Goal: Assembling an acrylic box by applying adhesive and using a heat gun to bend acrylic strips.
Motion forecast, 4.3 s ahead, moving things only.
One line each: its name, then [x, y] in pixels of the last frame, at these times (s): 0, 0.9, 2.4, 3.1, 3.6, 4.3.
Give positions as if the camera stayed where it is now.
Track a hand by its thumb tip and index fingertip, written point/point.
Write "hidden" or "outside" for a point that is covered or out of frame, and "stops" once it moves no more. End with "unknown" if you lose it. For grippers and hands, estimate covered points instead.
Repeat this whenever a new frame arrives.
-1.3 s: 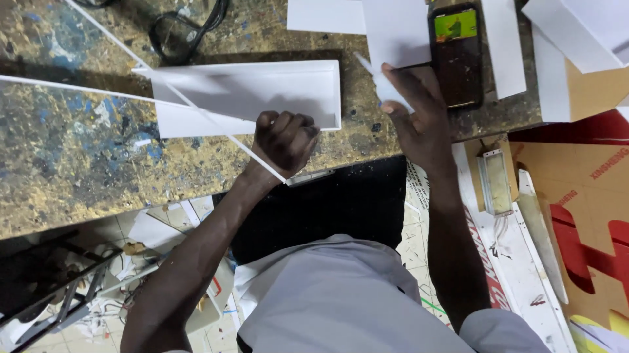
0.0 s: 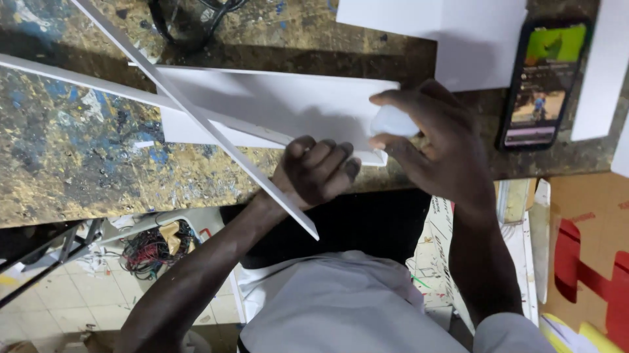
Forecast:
small white glue bottle: [394, 123] [386, 119] [438, 132] [460, 123] stops
long white acrylic strip: [172, 105] [185, 103] [163, 110] [146, 137] [178, 130] [233, 140]
right hand: [369, 133]/[374, 100] [360, 131]/[368, 101] [430, 138]/[448, 127] [435, 182]/[428, 171] [374, 163]/[403, 124] [374, 161]/[408, 122]

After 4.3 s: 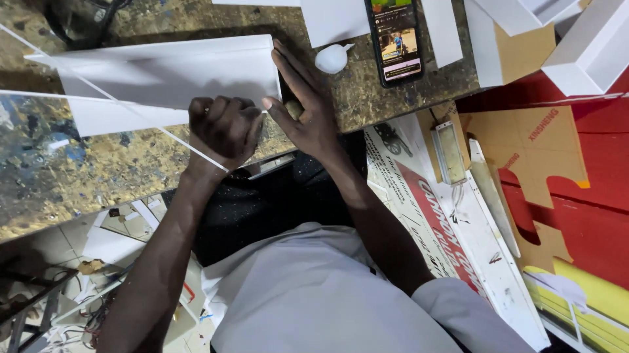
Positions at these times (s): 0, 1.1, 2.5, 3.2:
long white acrylic strip: [133, 104] [127, 105] [105, 123] [79, 125]
left hand: [259, 113]/[254, 116] [259, 115]/[255, 114] [237, 121]/[243, 118] [240, 111]/[239, 121]

